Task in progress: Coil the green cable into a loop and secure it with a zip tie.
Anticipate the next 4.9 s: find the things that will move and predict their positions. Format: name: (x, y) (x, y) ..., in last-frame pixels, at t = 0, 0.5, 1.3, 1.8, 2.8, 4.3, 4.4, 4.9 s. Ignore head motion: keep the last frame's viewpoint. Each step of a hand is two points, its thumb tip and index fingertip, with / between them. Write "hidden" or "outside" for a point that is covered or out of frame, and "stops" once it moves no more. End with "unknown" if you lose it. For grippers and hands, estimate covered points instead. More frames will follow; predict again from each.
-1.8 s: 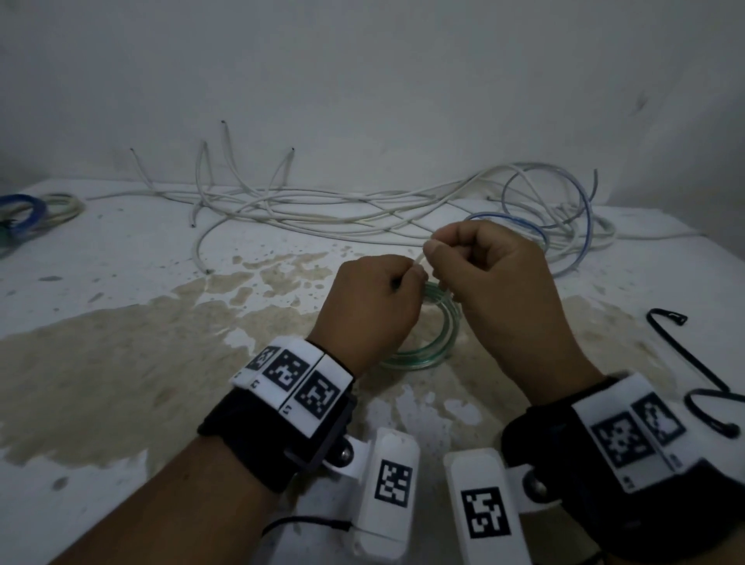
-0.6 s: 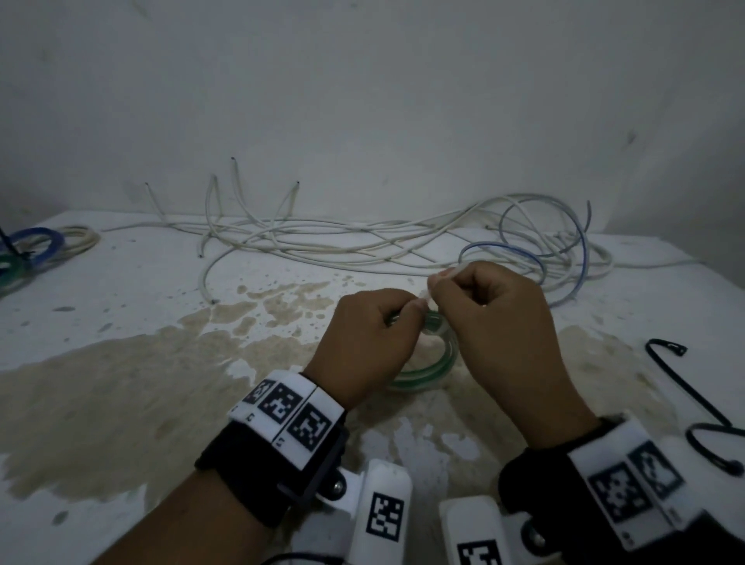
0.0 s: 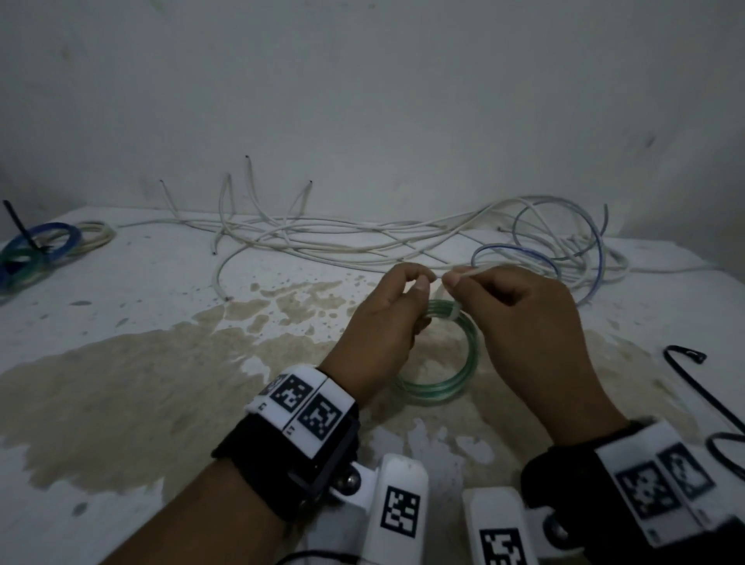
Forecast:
green cable: (438, 351) (442, 358) (436, 358) (438, 365) (443, 360) outside outside outside
white zip tie: (441, 283) (456, 286) (452, 281) (466, 275) (469, 263) outside outside outside
left hand: (428, 278)/(442, 286) (449, 292)/(456, 287) (442, 299)/(450, 295) (432, 304)/(439, 304) (449, 295)/(448, 302) outside outside outside
right hand: (451, 275)/(445, 288) (459, 278)/(455, 309) (461, 271)/(454, 272) (449, 289)/(437, 287) (454, 275)/(443, 273) (162, 287)/(155, 309) (154, 296)/(142, 312) (161, 302)/(147, 312)

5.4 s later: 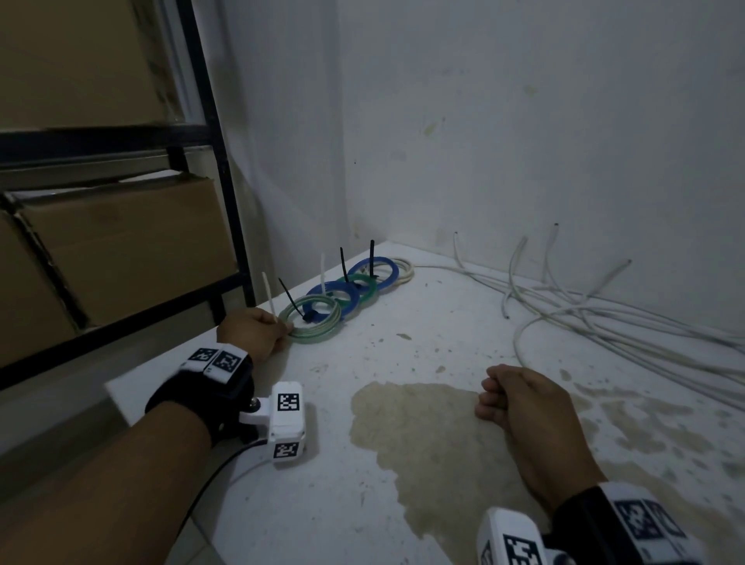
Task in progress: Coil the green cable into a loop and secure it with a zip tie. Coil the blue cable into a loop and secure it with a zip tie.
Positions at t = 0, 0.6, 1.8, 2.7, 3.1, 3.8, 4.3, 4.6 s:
green cable: (311, 318) (309, 318) hidden hidden hidden hidden (339, 332) (339, 332)
left hand: (295, 323)/(286, 332) (298, 325)/(274, 318) (731, 422)/outside outside (686, 285)/(720, 284) unknown
right hand: (497, 369)/(481, 374) (497, 369)/(481, 376) outside outside unknown

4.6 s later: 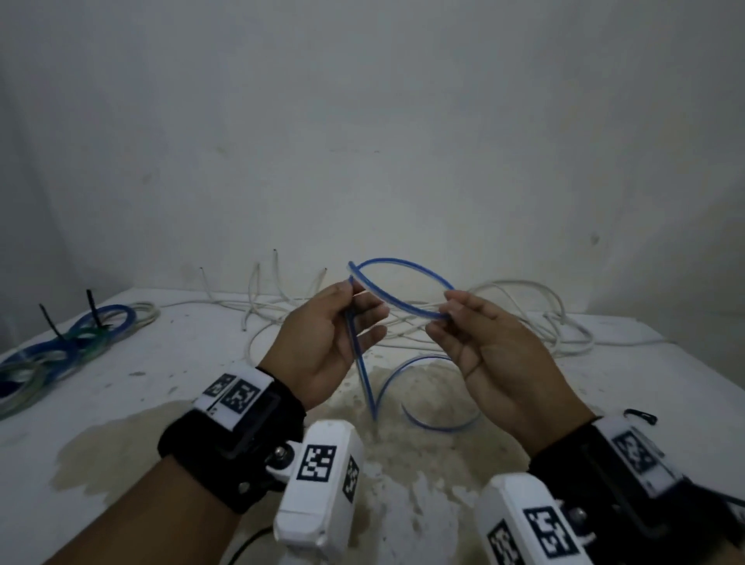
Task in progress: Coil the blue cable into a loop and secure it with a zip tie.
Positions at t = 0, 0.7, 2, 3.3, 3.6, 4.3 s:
blue cable: (396, 332) (383, 331) (349, 347) (309, 276) (339, 293) (342, 304)
left hand: (351, 282)/(371, 283) (352, 284)/(368, 289) (325, 290)/(335, 298) (241, 252)/(270, 268) (292, 275)/(311, 291) (335, 282)/(336, 304)
right hand: (447, 303)/(444, 295) (387, 346)/(426, 319) (350, 396)/(344, 397) (346, 240)/(375, 254) (329, 224)/(328, 240) (348, 239)/(341, 257)

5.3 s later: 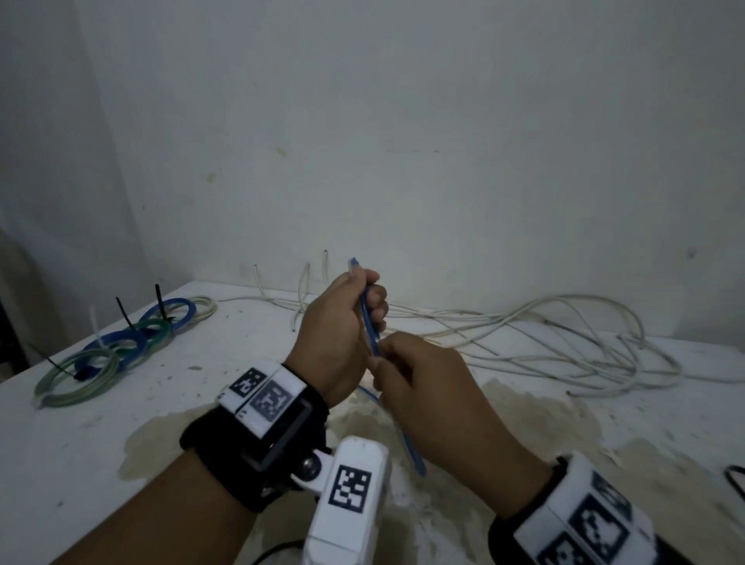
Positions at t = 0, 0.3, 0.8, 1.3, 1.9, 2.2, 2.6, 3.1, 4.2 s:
blue cable: (375, 338) (385, 330) (424, 316) (490, 297) (491, 351) (494, 368) (492, 391) (468, 379) (484, 400)
left hand: (357, 266)/(377, 281) (372, 273)/(396, 288) (416, 303)/(422, 295) (431, 351)/(448, 344) (426, 306)/(449, 313) (441, 325)/(472, 328) (502, 361)/(497, 360) (462, 334)/(458, 352) (461, 349)/(465, 358)
right hand: (373, 355)/(377, 379) (391, 332)/(388, 323) (428, 301)/(412, 309) (530, 288)/(516, 282) (523, 339)/(498, 346) (517, 340)/(490, 355) (495, 351)/(500, 370) (523, 339)/(524, 340) (515, 373)/(496, 352)

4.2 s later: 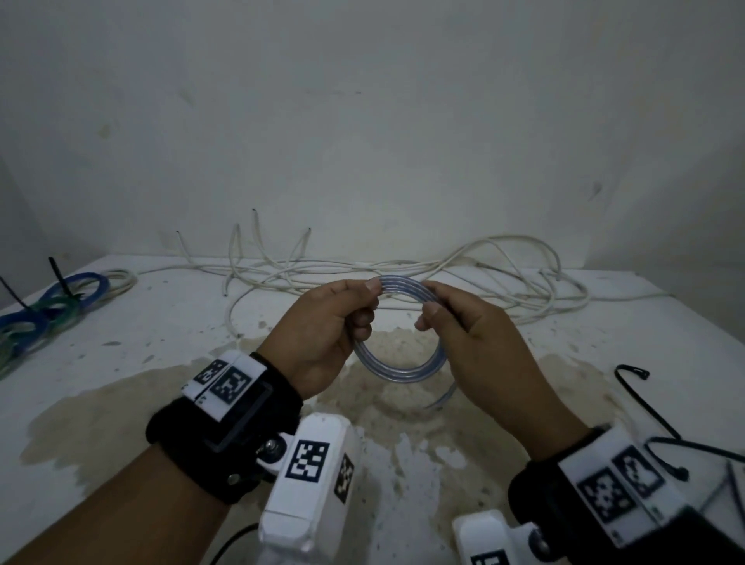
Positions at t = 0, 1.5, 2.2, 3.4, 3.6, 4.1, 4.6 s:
blue cable: (402, 330) (504, 412) (474, 405) (428, 362) (419, 354) (426, 368) (404, 371)
black zip tie: (678, 444) (678, 444) (655, 444) (463, 335) (426, 372) (406, 326) (375, 309)
left hand: (378, 285)/(382, 292) (482, 348)/(497, 372) (453, 356)/(468, 355) (396, 320)/(415, 318) (390, 318)/(408, 313) (407, 325)/(424, 327) (388, 325)/(403, 318)
right hand: (427, 300)/(411, 283) (518, 357)/(497, 355) (600, 390)/(635, 410) (469, 368)/(468, 375) (452, 401)/(445, 405) (435, 348)/(433, 359) (399, 320)/(389, 313)

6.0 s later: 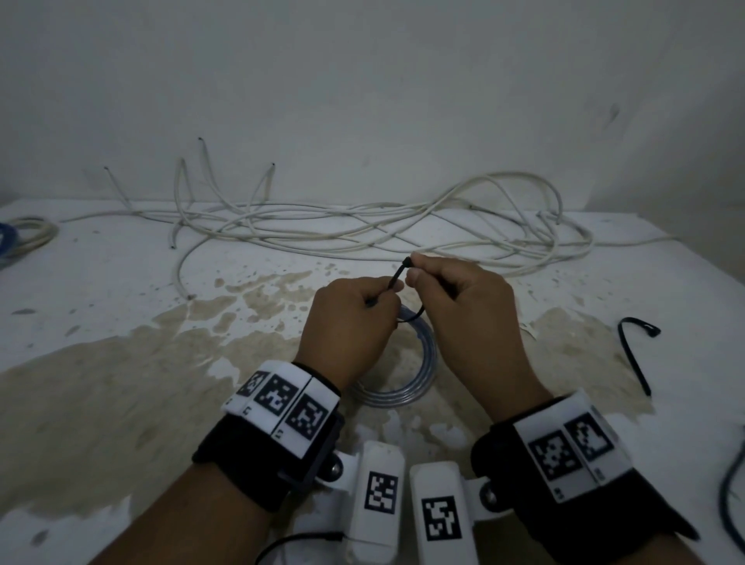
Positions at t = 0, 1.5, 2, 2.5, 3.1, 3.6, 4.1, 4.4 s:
blue cable: (392, 358) (407, 359) (411, 349) (414, 352) (416, 345) (425, 357) (416, 352) (422, 349)
black zip tie: (403, 270) (428, 274) (418, 288) (418, 278) (439, 261) (425, 290) (431, 267) (438, 245)
left hand: (391, 288)/(409, 279) (407, 290)/(424, 305) (399, 270)/(421, 275) (424, 285)/(428, 273) (418, 289)/(423, 281) (408, 293)/(416, 301) (420, 288)/(431, 282) (418, 283)/(417, 282)
right hand: (415, 269)/(407, 253) (421, 268)/(427, 290) (418, 264)/(414, 273) (424, 266)/(411, 280) (456, 239)/(445, 242) (429, 278)/(419, 280) (431, 273)/(423, 278) (430, 260)/(421, 265)

